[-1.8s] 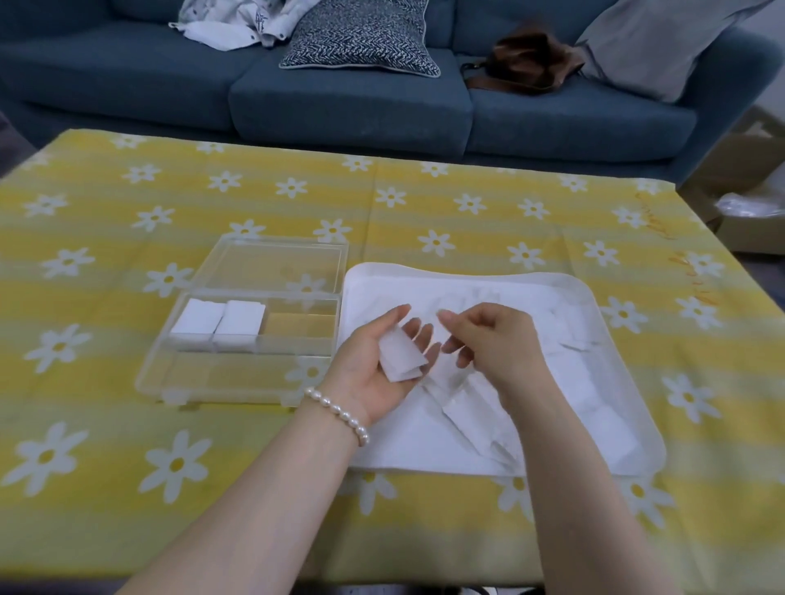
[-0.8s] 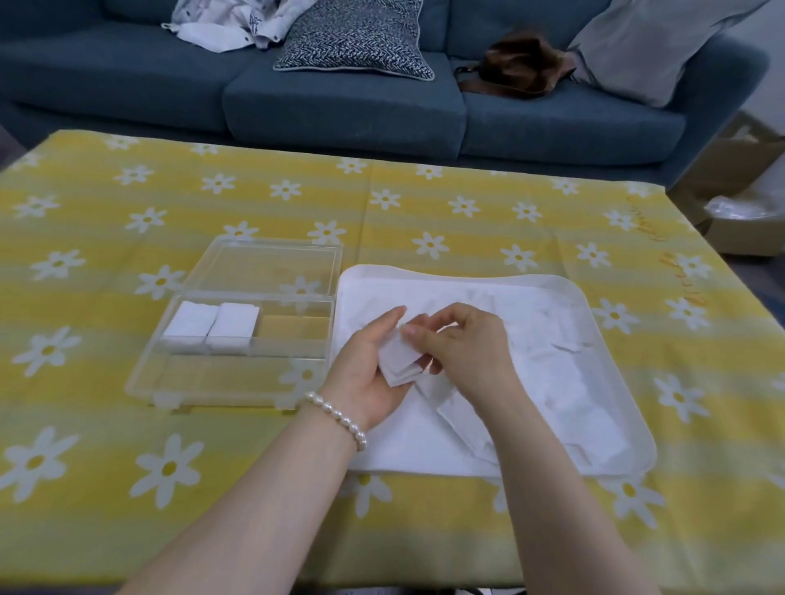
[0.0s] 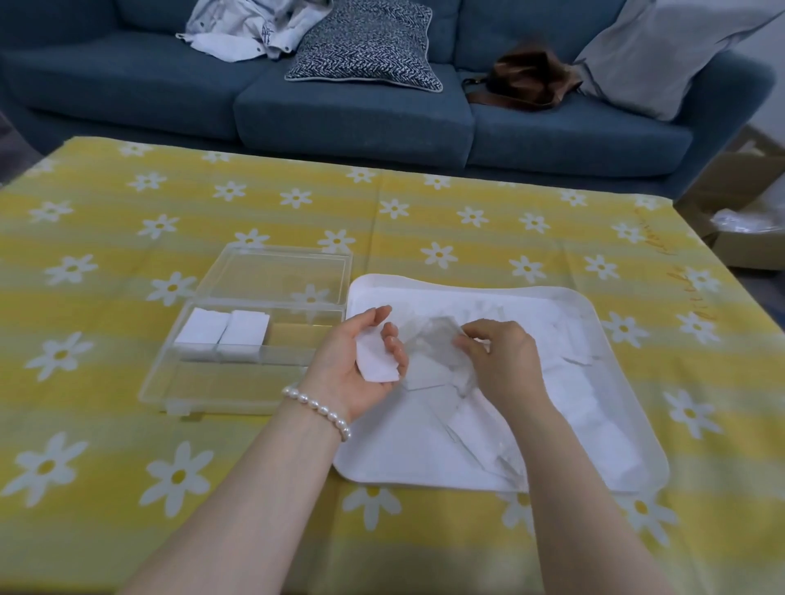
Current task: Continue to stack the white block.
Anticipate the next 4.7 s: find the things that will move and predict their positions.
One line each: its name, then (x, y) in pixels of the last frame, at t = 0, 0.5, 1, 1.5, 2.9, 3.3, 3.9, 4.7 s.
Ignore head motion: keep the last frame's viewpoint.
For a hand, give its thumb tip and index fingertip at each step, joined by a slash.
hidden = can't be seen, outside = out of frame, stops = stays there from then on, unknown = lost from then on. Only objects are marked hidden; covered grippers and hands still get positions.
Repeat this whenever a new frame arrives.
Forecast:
stack of white cotton pads: (375, 355) (393, 369) (409, 357) (388, 345) (426, 372) (428, 376) (433, 382) (424, 379)
white cotton pad: (444, 341) (470, 326) (433, 379) (409, 371) hidden hidden hidden hidden
left hand: (384, 313)/(393, 312) (405, 319)/(417, 328) (410, 293)/(430, 311) (375, 282)/(394, 295) (410, 289)/(477, 340) (407, 303)/(480, 352) (423, 305)/(485, 351) (397, 290)/(478, 354)
right hand: (460, 333)/(457, 336) (481, 323)/(480, 329) (416, 343)/(434, 345) (426, 373)/(441, 362) (407, 419)/(417, 301) (412, 416)/(412, 317) (406, 428)/(408, 304) (465, 326)/(464, 309)

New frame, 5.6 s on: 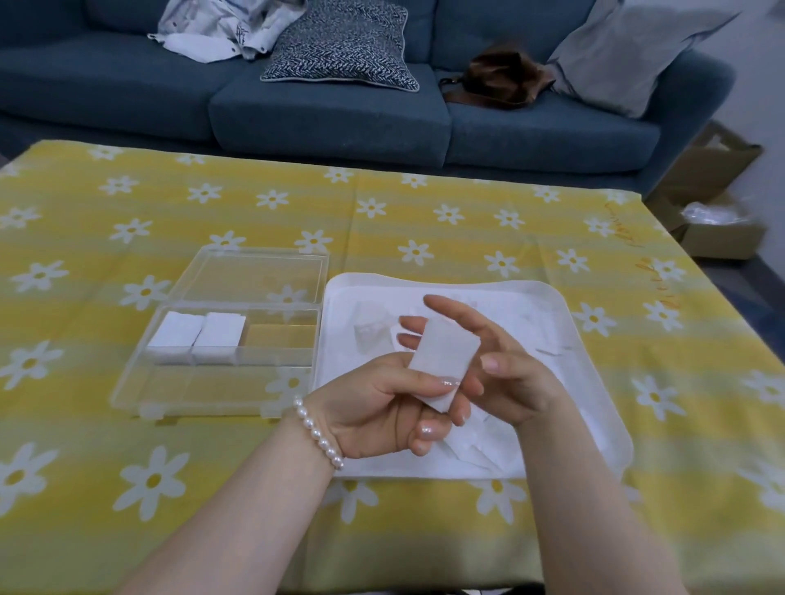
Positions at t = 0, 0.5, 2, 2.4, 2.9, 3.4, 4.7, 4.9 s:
stack of white cotton pads: (443, 361) (436, 359) (421, 360) (421, 362) (419, 366) (415, 364) (406, 362) (404, 356)
left hand: (460, 390)/(481, 396) (462, 359)/(488, 374) (442, 347)/(470, 346) (413, 318)/(466, 334) (412, 322)/(455, 336) (396, 314)/(449, 335) (385, 296)/(444, 331) (389, 299)/(436, 326)
right hand: (471, 362)/(416, 302) (444, 322)/(415, 300) (401, 395)/(405, 322) (395, 395)/(405, 331) (390, 395)/(401, 330) (392, 407)/(408, 311) (460, 301)/(452, 315) (415, 348)/(413, 307)

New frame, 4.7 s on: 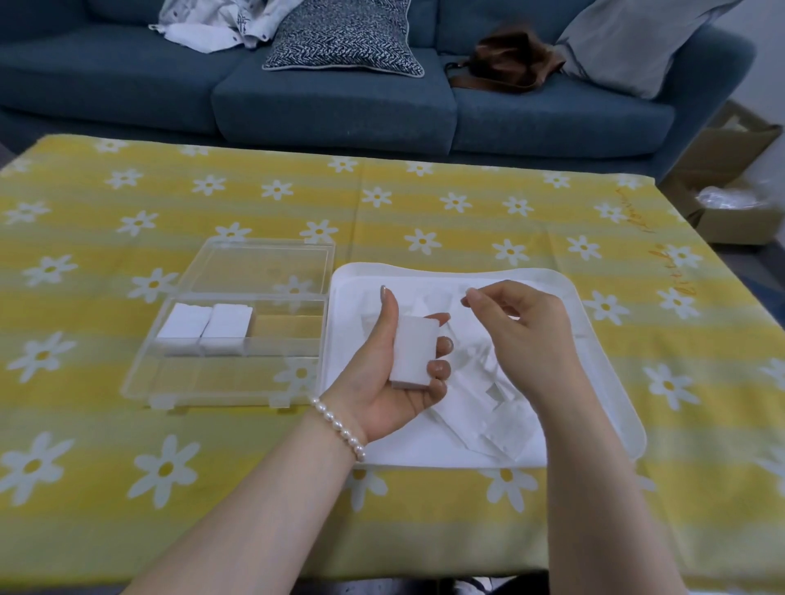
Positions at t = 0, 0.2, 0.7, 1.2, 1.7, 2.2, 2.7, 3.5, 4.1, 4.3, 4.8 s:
stack of white cotton pads: (413, 351) (411, 345) (422, 354) (332, 307) (316, 311) (369, 330) (369, 328) (392, 322) (380, 327) stops
white cotton pad: hidden hidden hidden (415, 319) (390, 313) (427, 328) (421, 321) (394, 316) (380, 322) (380, 323) hidden
left hand: (392, 284)/(452, 320) (395, 287)/(444, 314) (447, 336)/(467, 338) (355, 303)/(349, 269) (333, 286)/(336, 278) (409, 320)/(400, 302) (407, 316)/(392, 294) (350, 277)/(413, 287) (342, 276)/(398, 290) (332, 269)/(395, 288) (398, 300)/(411, 288)
right hand: (469, 289)/(460, 303) (423, 336)/(420, 295) (398, 389)/(400, 313) (471, 305)/(467, 297) (395, 306)/(399, 307) (424, 299)/(420, 301) (426, 324)/(442, 323) (405, 313)/(429, 310) (392, 325)/(398, 324) (396, 329)/(401, 322) (389, 329)/(396, 319)

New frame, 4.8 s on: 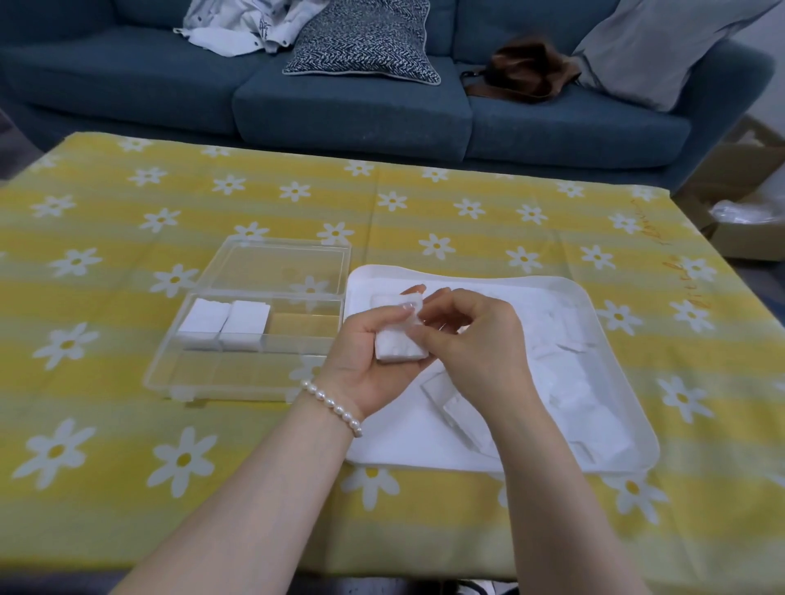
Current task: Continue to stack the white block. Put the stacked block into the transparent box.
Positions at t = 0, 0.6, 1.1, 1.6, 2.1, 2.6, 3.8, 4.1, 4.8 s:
stack of white cotton pads: (399, 328) (362, 319) (277, 296) (281, 321) stops
white cotton pad: hidden hidden hidden hidden hidden hidden (433, 368) (425, 395) (409, 400)
left hand: (418, 301)/(431, 291) (364, 324)/(355, 303) (221, 293)/(208, 281) (247, 326)/(277, 309) (281, 334)/(282, 328) (386, 343)/(398, 335) (432, 375)/(433, 350) (417, 393)/(419, 390) (413, 350)/(420, 343)
right hand: (409, 329)/(417, 320) (370, 323)/(392, 314) (289, 304)/(298, 292) (308, 316)/(306, 312) (315, 309)/(310, 302) (529, 360)/(510, 344) (503, 367)/(470, 355) (488, 386)/(474, 344) (510, 369)/(490, 342)

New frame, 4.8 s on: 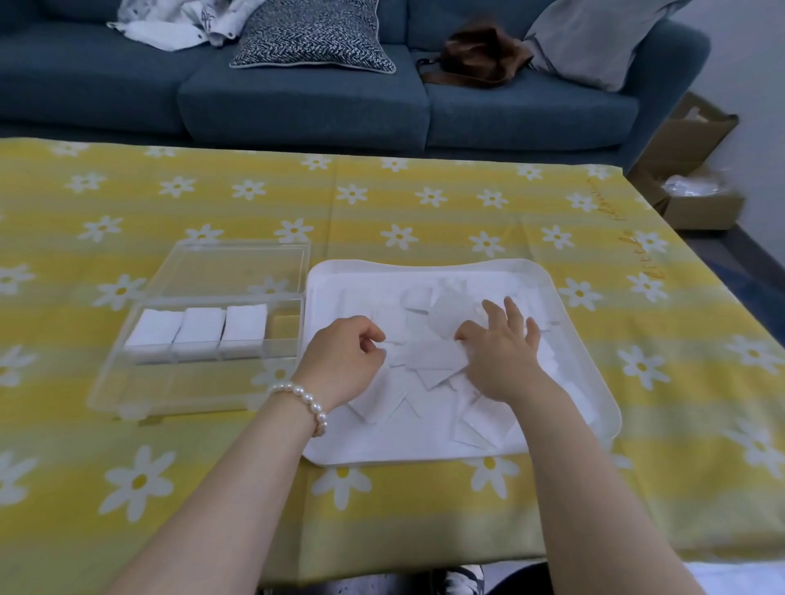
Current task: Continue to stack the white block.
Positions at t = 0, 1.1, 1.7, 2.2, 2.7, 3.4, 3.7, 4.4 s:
stack of white cotton pads: hidden (462, 363) (438, 306) (396, 330) (385, 335) (350, 334) (350, 337) (344, 340)
left hand: (377, 344)/(384, 336) (391, 342)/(395, 337) (397, 306)/(404, 318) (399, 289)/(413, 307) (390, 322)/(406, 302) (357, 289)/(365, 292) (353, 286)/(366, 290) (358, 311)/(374, 292)
right hand: (477, 354)/(457, 329) (450, 332)/(446, 326) (446, 295)/(449, 291) (408, 321)/(402, 306) (407, 317)/(400, 303) (427, 391)/(422, 382) (480, 319)/(476, 313) (450, 321)/(454, 318)

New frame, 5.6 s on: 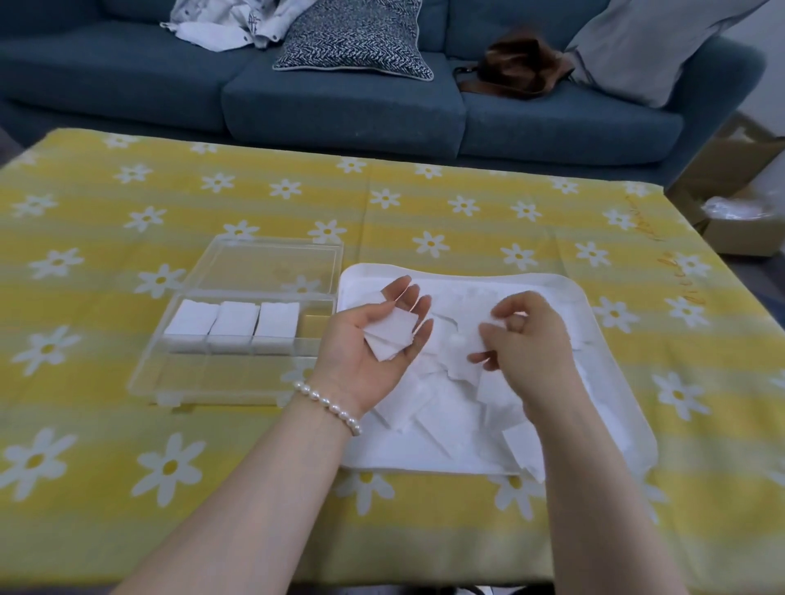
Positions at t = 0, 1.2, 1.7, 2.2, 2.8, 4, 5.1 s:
stack of white cotton pads: (390, 332) (418, 358) (426, 356) (424, 356) (426, 339) (429, 368) (443, 360)
left hand: (402, 305)/(417, 282) (376, 267)/(472, 324) (462, 317)/(483, 328) (385, 279)/(475, 340) (372, 288)/(463, 325) (404, 291)/(483, 337) (442, 320)/(485, 336)
right hand: (485, 327)/(491, 315) (402, 398)/(408, 288) (406, 387)/(408, 321) (397, 360)/(428, 277) (403, 322)/(443, 276) (406, 406)/(406, 321) (416, 394)/(419, 318)

